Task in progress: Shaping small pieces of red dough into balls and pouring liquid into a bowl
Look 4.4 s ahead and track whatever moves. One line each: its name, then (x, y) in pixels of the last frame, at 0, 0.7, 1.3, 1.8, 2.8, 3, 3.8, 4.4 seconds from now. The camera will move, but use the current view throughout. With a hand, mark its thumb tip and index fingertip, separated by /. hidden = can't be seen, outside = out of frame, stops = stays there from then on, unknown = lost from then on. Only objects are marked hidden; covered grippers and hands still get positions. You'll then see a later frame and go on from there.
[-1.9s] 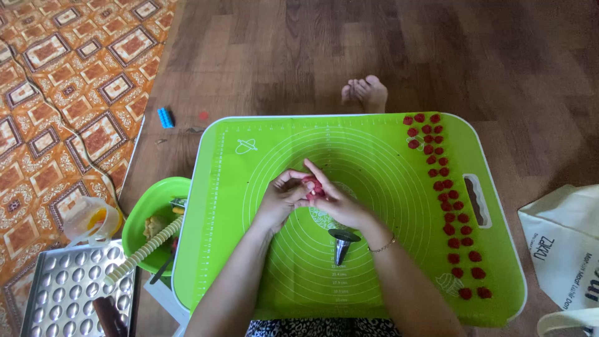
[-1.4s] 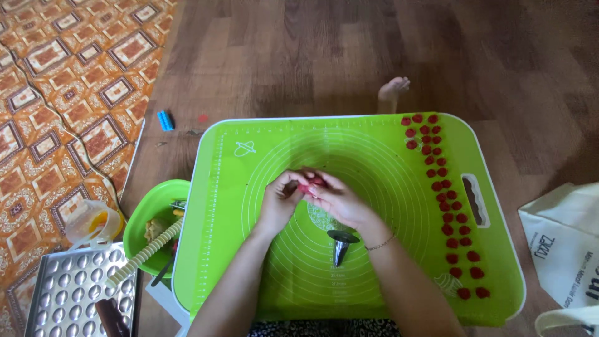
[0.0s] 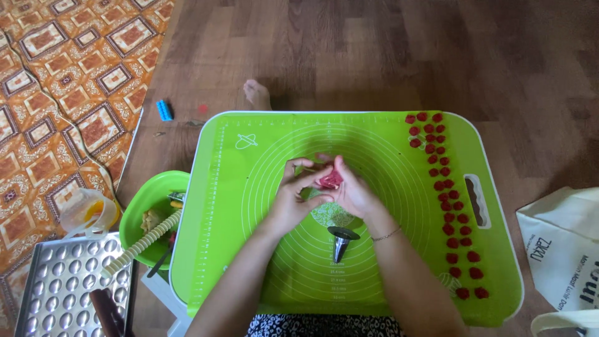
lump of red dough: (328, 179) (321, 179) (319, 179) (319, 177) (321, 173) stops
left hand: (332, 197)/(330, 170) (315, 189)/(317, 184) (317, 190)/(318, 170) (322, 192)/(318, 164) (322, 190)/(318, 166) (323, 186)/(318, 167) (322, 186)/(319, 161) (312, 182)/(315, 169)
right hand: (334, 156)/(309, 158) (307, 188)/(306, 173) (309, 192)/(310, 164) (321, 183)/(310, 154) (325, 182)/(316, 156) (328, 181)/(315, 163) (325, 189)/(313, 149) (321, 180)/(312, 165)

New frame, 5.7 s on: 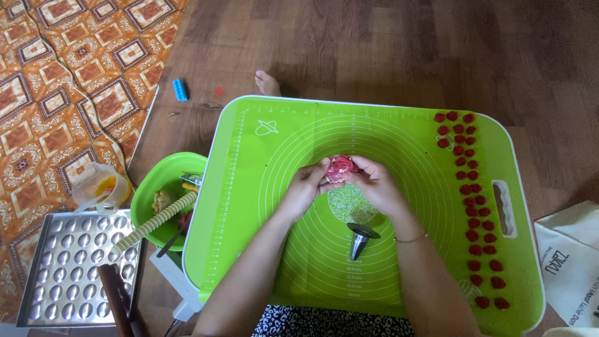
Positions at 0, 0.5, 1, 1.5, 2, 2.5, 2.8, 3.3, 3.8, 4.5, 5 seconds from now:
lump of red dough: (341, 169) (332, 175) (329, 177) (338, 178) (337, 172) (337, 179) (338, 177) (335, 172) (341, 180) (344, 180) (336, 185)
left hand: (329, 163)/(341, 166) (332, 164)/(333, 166) (327, 180)/(329, 170) (339, 177)/(345, 173) (322, 155)/(351, 170) (327, 170)/(334, 171) (332, 172)/(339, 168) (343, 188)/(343, 175) (342, 185)/(348, 177) (340, 192)/(351, 177) (333, 173)/(342, 171)
right hand: (342, 175)/(335, 158) (342, 179)/(329, 159) (335, 200)/(331, 157) (335, 199)/(340, 146) (345, 186)/(337, 152) (351, 197)/(332, 153) (342, 191)/(332, 157) (346, 183)/(337, 167) (349, 195)/(333, 158) (344, 186)/(334, 166) (340, 187)/(330, 170)

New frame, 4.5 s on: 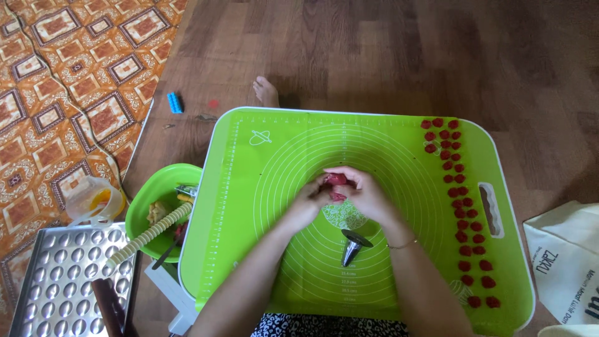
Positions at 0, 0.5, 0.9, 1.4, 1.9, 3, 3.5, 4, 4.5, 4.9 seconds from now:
lump of red dough: (336, 184) (329, 189) (326, 186) (329, 183) (323, 188) (332, 183) (329, 194) (328, 201) (330, 192) (332, 191)
left hand: (332, 196)/(343, 181) (325, 178)/(334, 176) (320, 177)/(326, 167) (330, 182)/(333, 174) (319, 183)/(326, 176) (334, 199)/(344, 177) (325, 193)/(338, 181) (329, 186)/(339, 185) (328, 182)/(340, 180) (331, 188)/(342, 172)
right hand: (336, 190)/(326, 171) (333, 191)/(322, 175) (333, 190)/(325, 159) (335, 188)/(325, 165) (330, 195)/(321, 160) (336, 188)/(324, 169) (327, 211)/(315, 170) (334, 201)/(318, 174) (329, 188)/(319, 169) (333, 194)/(327, 150)

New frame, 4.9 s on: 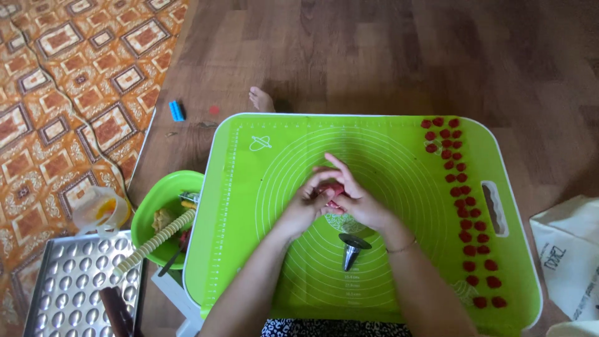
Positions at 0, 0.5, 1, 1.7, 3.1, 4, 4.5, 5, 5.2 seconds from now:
lump of red dough: (333, 194) (328, 200) (330, 196) (321, 188) (330, 193) (326, 184) (328, 182) (323, 191) (332, 198)
left hand: (332, 191)/(343, 174) (323, 199)/(339, 190) (323, 196)/(338, 186) (330, 192)/(334, 182) (328, 187)/(340, 174) (311, 176)/(331, 175) (339, 191)/(335, 180) (318, 192)/(327, 180) (330, 204)/(341, 188)
right hand: (334, 197)/(326, 154) (331, 216)/(317, 169) (323, 206)/(319, 177) (322, 205)/(318, 175) (327, 191)/(321, 174) (332, 196)/(324, 164) (342, 188)/(324, 173) (334, 193)/(325, 159) (334, 205)/(324, 173)

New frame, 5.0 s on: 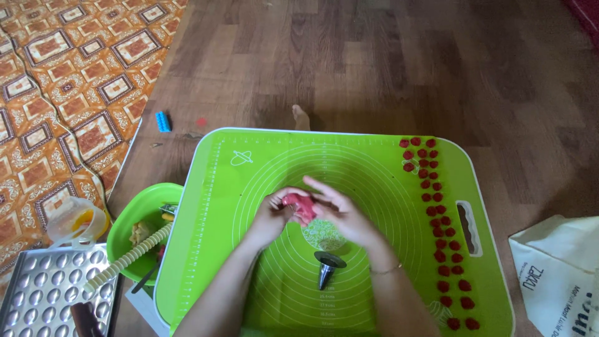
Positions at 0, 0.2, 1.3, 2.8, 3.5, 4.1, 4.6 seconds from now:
lump of red dough: (300, 207) (310, 213) (304, 209) (319, 192) (312, 196) (318, 195) (311, 196)
left hand: (297, 207)/(306, 195) (308, 219)/(320, 203) (296, 206)/(308, 190) (295, 183)/(311, 175) (303, 192)/(307, 176) (312, 202)/(320, 190) (305, 195)/(309, 189)
right hand: (311, 209)/(302, 175) (312, 221)/(302, 188) (311, 222)/(295, 188) (323, 192)/(318, 176) (323, 192)/(301, 175) (318, 200)/(313, 183) (320, 201)/(303, 180)

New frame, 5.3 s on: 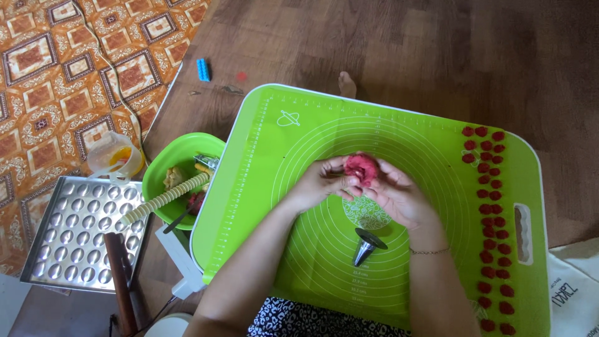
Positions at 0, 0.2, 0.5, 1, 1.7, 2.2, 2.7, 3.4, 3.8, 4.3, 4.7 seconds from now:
lump of red dough: (360, 169) (357, 168) (354, 164) (364, 176) (395, 171) (469, 204) (413, 189) (389, 183) (384, 174) (404, 173) (386, 181)
clear plastic measuring cup with yellow liquid and brush: (115, 156) (115, 156) (115, 156) (115, 156) (115, 156) (115, 156) (115, 156) (111, 156) (100, 129) (471, 262) (486, 232)
left hand: (354, 184)/(360, 161) (356, 182)/(360, 158) (361, 180)/(357, 149) (369, 186)/(371, 162) (398, 181)/(399, 139) (204, 125)/(205, 116) (128, 165)/(133, 162) (105, 172)/(120, 185) (71, 139)/(102, 149) (262, 124)/(246, 154) (359, 147)/(315, 178)
right hand: (373, 185)/(361, 156) (368, 183)/(356, 153) (438, 155)/(419, 121) (418, 188)/(400, 129) (404, 170)/(398, 149) (482, 204)/(478, 182) (420, 192)/(415, 176) (392, 184)/(384, 169) (384, 176)/(377, 166) (406, 180)/(404, 161) (403, 174)/(382, 165)

